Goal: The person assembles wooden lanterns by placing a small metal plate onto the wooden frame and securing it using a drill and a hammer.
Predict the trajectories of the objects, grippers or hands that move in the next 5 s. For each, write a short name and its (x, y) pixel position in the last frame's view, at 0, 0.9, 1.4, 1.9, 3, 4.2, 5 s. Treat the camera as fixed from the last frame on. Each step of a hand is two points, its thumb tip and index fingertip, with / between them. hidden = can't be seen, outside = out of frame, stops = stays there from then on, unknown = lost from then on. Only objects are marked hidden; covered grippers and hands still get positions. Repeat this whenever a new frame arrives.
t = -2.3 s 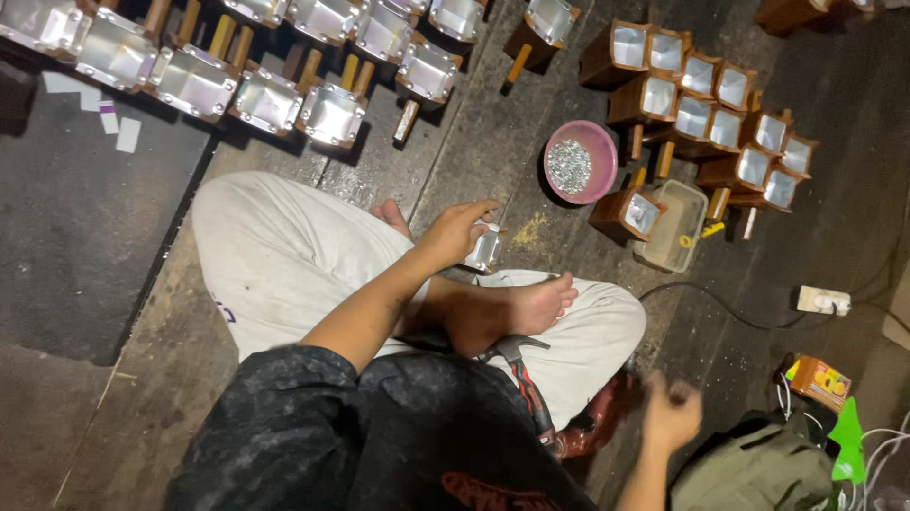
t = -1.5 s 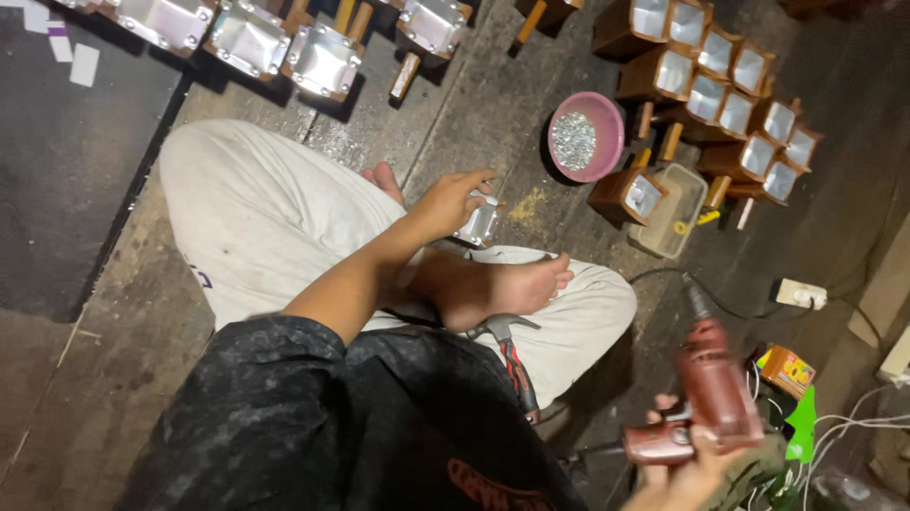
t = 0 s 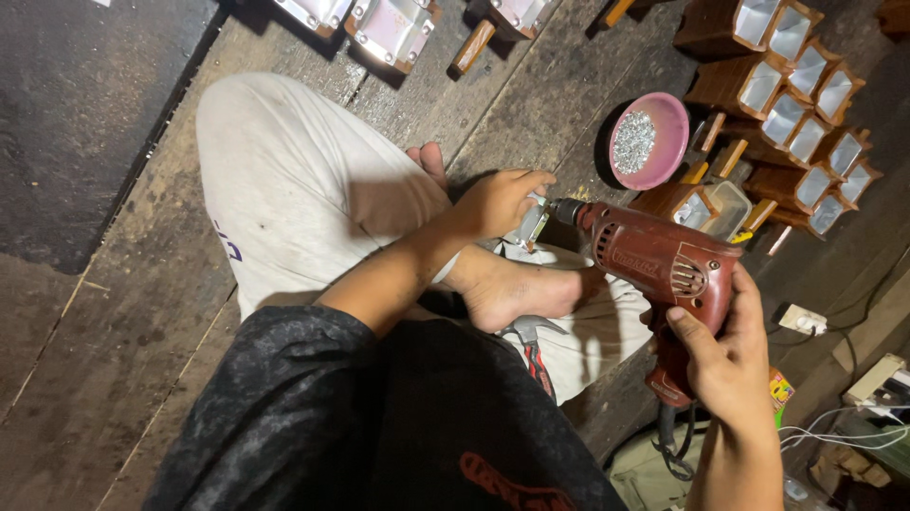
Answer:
red electric drill: (665, 270) (652, 261) (647, 255) (668, 263) (650, 259) (641, 256) (641, 255)
left hand: (528, 199)/(553, 181) (531, 198)/(552, 181) (528, 196)/(551, 185) (530, 199)/(549, 186) (530, 202)/(530, 181) stops
right hand: (679, 313)/(723, 257) (663, 305)/(703, 241) (658, 304)/(699, 241) (682, 317)/(730, 255) (664, 308)/(713, 256) (656, 308)/(703, 255) (654, 307)/(704, 255)

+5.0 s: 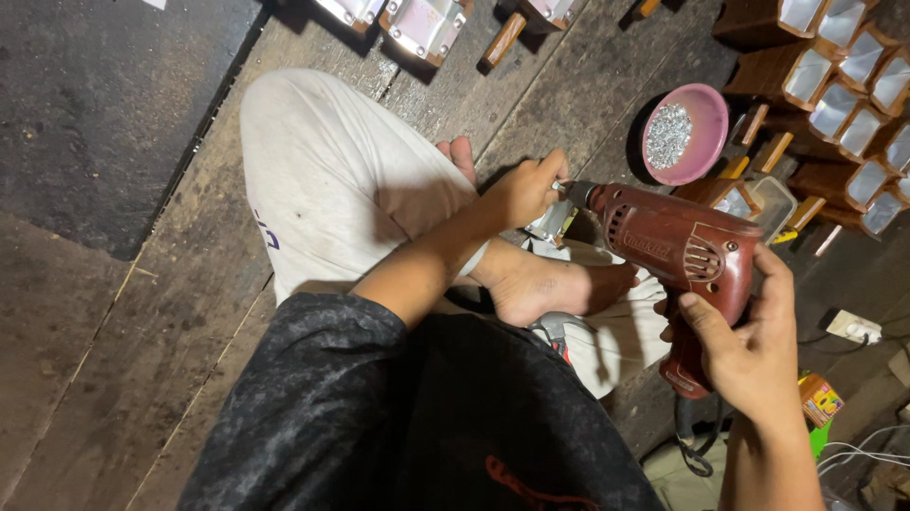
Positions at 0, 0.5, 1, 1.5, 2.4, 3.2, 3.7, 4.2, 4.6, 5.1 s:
red electric drill: (677, 246) (677, 246) (676, 246) (675, 247) (670, 248) (663, 245) (773, 341) (644, 403) (615, 379) hidden
right hand: (689, 299)/(745, 246) (693, 300)/(746, 244) (689, 299)/(744, 246) (687, 300)/(745, 245) (681, 302)/(735, 248) (673, 298)/(724, 243) (781, 403)/(836, 381) (643, 434)/(632, 407) (603, 402)/(592, 395) (706, 239)/(721, 222)

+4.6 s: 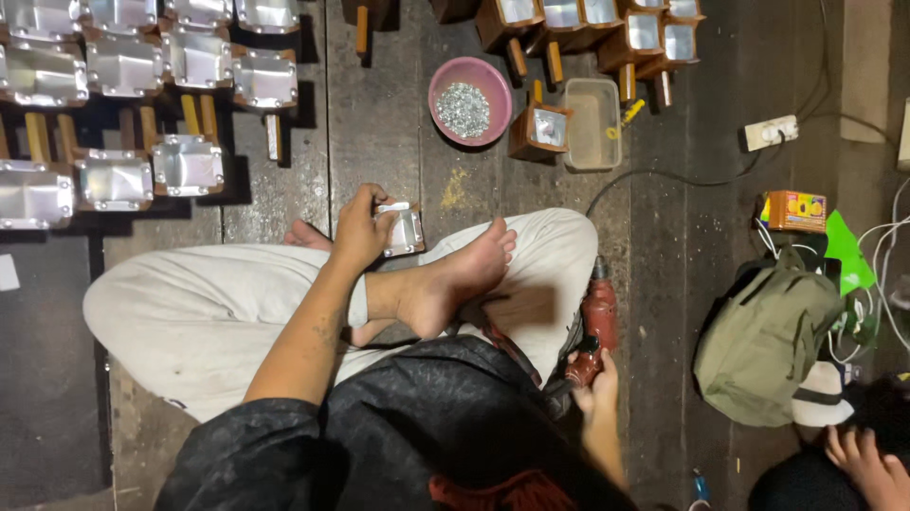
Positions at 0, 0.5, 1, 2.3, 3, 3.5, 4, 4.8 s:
right hand: (602, 347)/(591, 348) (526, 170)/(526, 150) (469, 132)/(464, 122) (414, 196)/(411, 185) (407, 206)/(402, 181) (407, 208)/(399, 183) (410, 208)/(399, 187) (406, 208)/(404, 192)

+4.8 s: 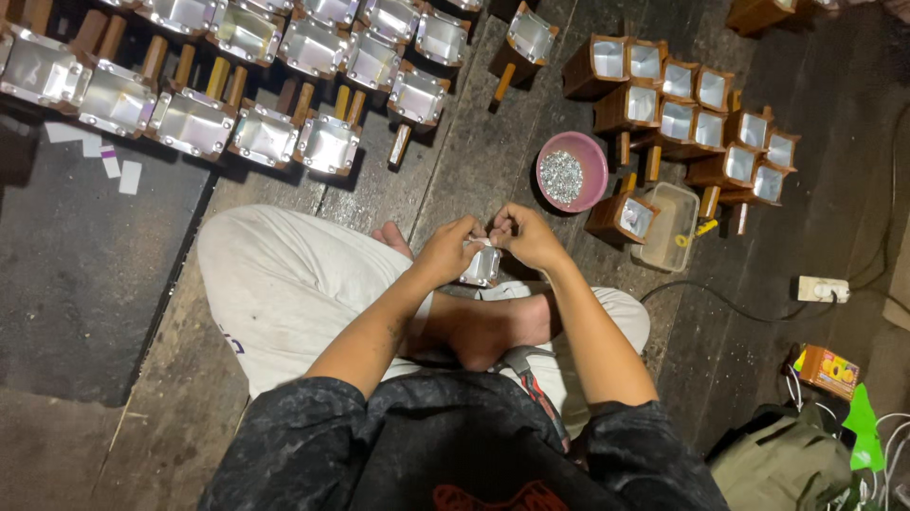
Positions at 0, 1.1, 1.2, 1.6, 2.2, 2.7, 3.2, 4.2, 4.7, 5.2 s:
claw hammer with red and black handle: (535, 387) (535, 387) (535, 387) (550, 389) (517, 274) (529, 279) (518, 273) (549, 336) (537, 384) (537, 384)
right hand: (490, 243)/(493, 228) (533, 280)/(541, 276) (539, 343)/(545, 342) (547, 402)/(543, 393) (502, 289)/(522, 254) (515, 294)/(537, 266) (509, 286)/(526, 264) (535, 360)/(551, 325) (560, 355)/(564, 338) (553, 187)/(557, 169)

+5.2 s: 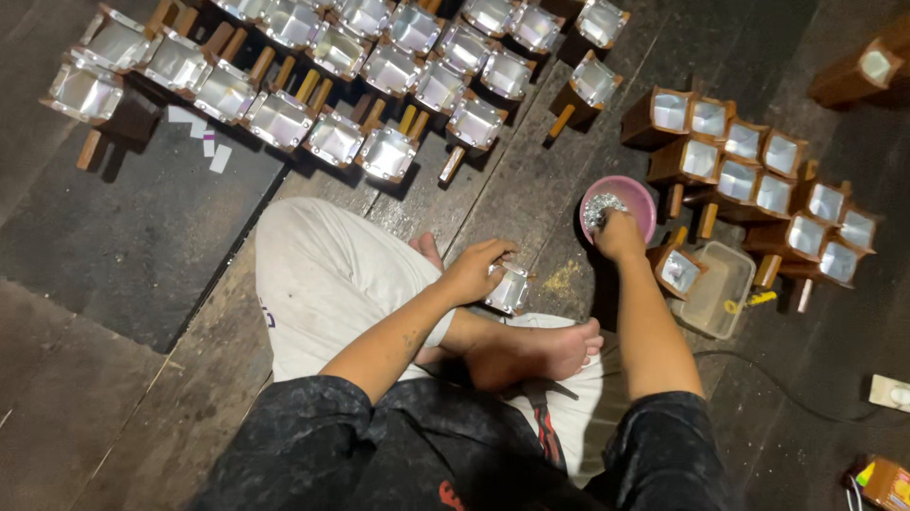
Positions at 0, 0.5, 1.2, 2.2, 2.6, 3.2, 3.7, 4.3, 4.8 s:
claw hammer with red and black handle: (546, 423) (546, 423) (546, 423) (546, 423) (546, 423) (546, 423) (546, 423) (563, 437) (529, 301)
left hand: (503, 270)/(518, 250) (502, 270)/(519, 249) (503, 271)/(517, 257) (504, 272)/(507, 252) (504, 273)/(502, 254) (503, 271)/(500, 257) (503, 270)/(498, 258) (497, 267)/(501, 261) (502, 268)/(496, 256)
right hand: (596, 231)/(602, 215) (601, 231)/(604, 224) (608, 220)/(611, 217) (510, 267)/(507, 261) (510, 268)/(509, 262) (509, 269)/(509, 265) (523, 272)/(531, 263) (552, 455)/(557, 422) (519, 320)/(539, 290)

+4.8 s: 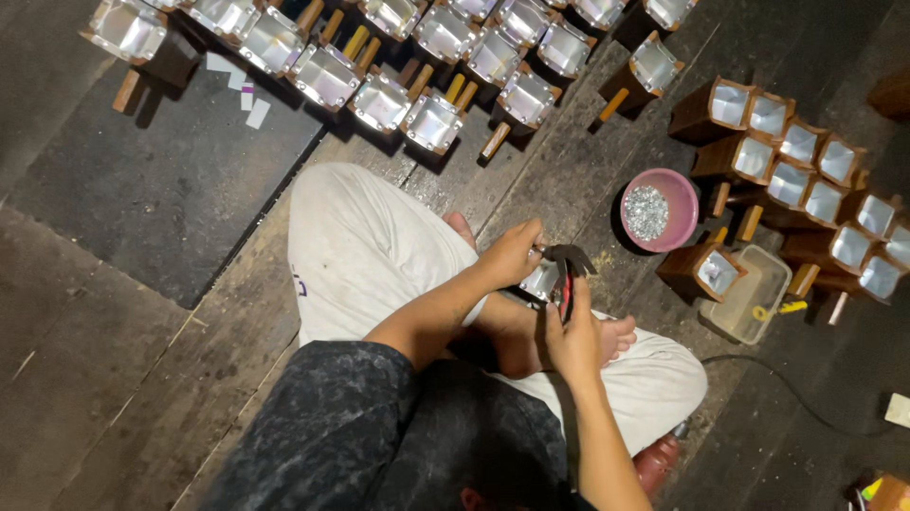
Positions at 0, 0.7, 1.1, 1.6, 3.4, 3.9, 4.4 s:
claw hammer with red and black handle: (566, 291) (562, 289) (583, 310) (605, 419) hidden hidden hidden
wooden lantern with metal plate: (540, 278) (543, 276) (547, 278) (547, 267) (149, 64) (199, 75) (182, 5)
left hand: (541, 254)/(537, 242) (542, 253)/(538, 242) (542, 258)/(540, 246) (539, 250)/(541, 239) (189, 77)/(108, 36) (228, 108)/(203, 77) (207, 64)/(202, 46)
right hand: (554, 309)/(578, 280) (555, 310)/(594, 289) (566, 323)/(596, 300) (574, 432)/(618, 400) unknown

